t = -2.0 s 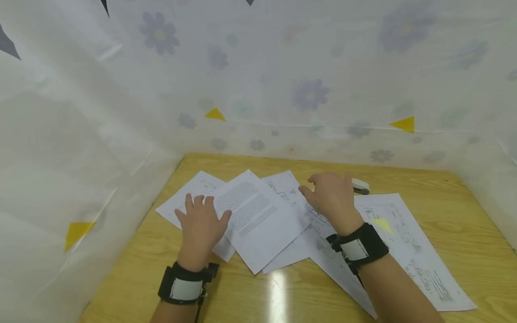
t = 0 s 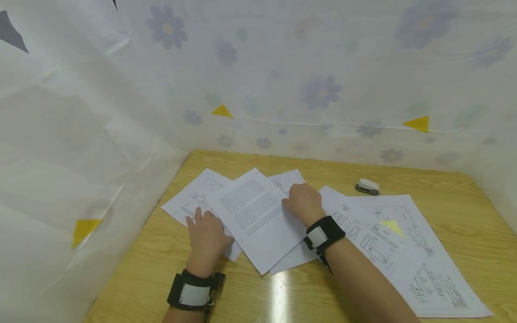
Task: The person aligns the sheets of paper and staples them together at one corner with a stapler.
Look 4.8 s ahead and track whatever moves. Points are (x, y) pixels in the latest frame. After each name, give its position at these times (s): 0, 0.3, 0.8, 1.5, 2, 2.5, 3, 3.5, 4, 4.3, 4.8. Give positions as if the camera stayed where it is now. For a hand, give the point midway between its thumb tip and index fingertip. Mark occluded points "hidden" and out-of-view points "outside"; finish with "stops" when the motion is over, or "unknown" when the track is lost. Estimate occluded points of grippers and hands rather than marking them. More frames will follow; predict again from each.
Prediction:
printed text sheet: (258, 217) (258, 218) (255, 218) (258, 220) (260, 221) (266, 222) (270, 221) (280, 224) (289, 236) (296, 239) (304, 248)
left hand: (227, 237) (228, 235) (221, 226) (229, 222) (229, 221) (235, 218) (239, 217) (246, 221) (255, 228) (260, 232) (267, 240)
right hand: (292, 203) (291, 204) (289, 206) (293, 202) (294, 202) (300, 205) (307, 210) (321, 222) (333, 233) (341, 238) (349, 248)

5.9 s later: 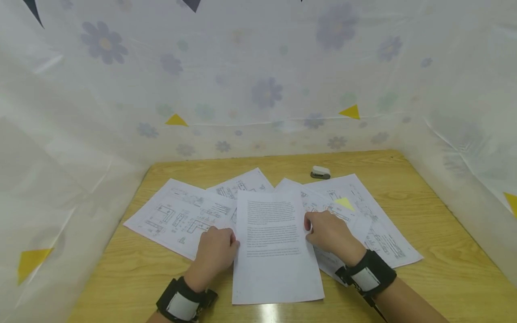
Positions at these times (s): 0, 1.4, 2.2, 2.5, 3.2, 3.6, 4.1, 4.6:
technical drawing sheet: (187, 217) (187, 217) (187, 217) (187, 217) (187, 217) (187, 217) (187, 217) (172, 215)
left hand: (238, 246) (217, 247) (198, 248) (189, 250) (175, 253) (160, 253) stops
right hand: (311, 235) (282, 215) (260, 209) (255, 210) (242, 210) (239, 206) (235, 207) (231, 204)

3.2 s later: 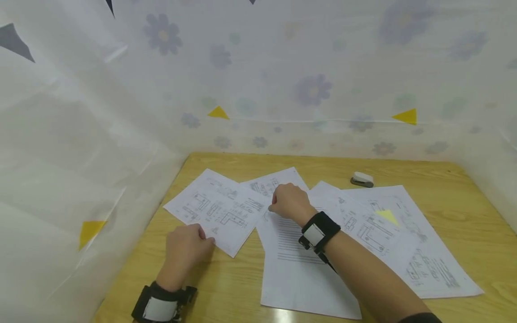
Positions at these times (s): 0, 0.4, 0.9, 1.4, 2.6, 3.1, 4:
technical drawing sheet: (219, 208) (219, 208) (219, 208) (217, 209) (225, 212) (229, 213) (244, 214)
left hand: (208, 242) (194, 240) (195, 237) (197, 238) (201, 226) (205, 226) (210, 221)
right hand: (275, 209) (272, 204) (267, 204) (264, 202) (261, 213) (259, 211) (282, 215)

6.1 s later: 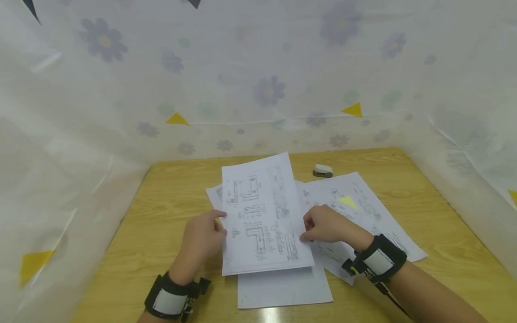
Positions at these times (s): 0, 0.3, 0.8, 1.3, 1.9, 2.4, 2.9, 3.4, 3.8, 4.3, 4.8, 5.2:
technical drawing sheet: (263, 216) (269, 218) (277, 226) (279, 234) (279, 243) (279, 246) stops
left hand: (225, 222) (231, 223) (239, 229) (242, 237) (243, 246) (241, 251) (240, 256) (241, 257) (246, 238) (252, 207) (264, 194) (273, 191)
right hand: (307, 238) (314, 243) (322, 252) (325, 261) (325, 266) (324, 270) (324, 270) (324, 272) (327, 261) (343, 242) (356, 232) (364, 229)

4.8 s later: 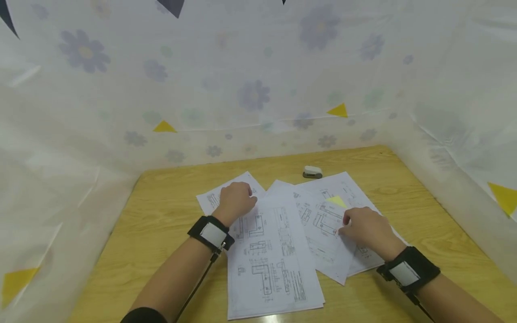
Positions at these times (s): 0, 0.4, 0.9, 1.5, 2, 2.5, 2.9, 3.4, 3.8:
technical drawing sheet: (318, 226) (318, 226) (318, 226) (318, 224) (318, 223) (316, 219) (312, 211) (309, 201) (306, 188)
left hand: (255, 197) (264, 194) (266, 198) (266, 201) (266, 199) (265, 194) (264, 186) (264, 178) (264, 171)
right hand: (346, 231) (354, 228) (355, 225) (351, 224) (349, 222) (349, 221) (352, 216) (357, 205) (361, 196)

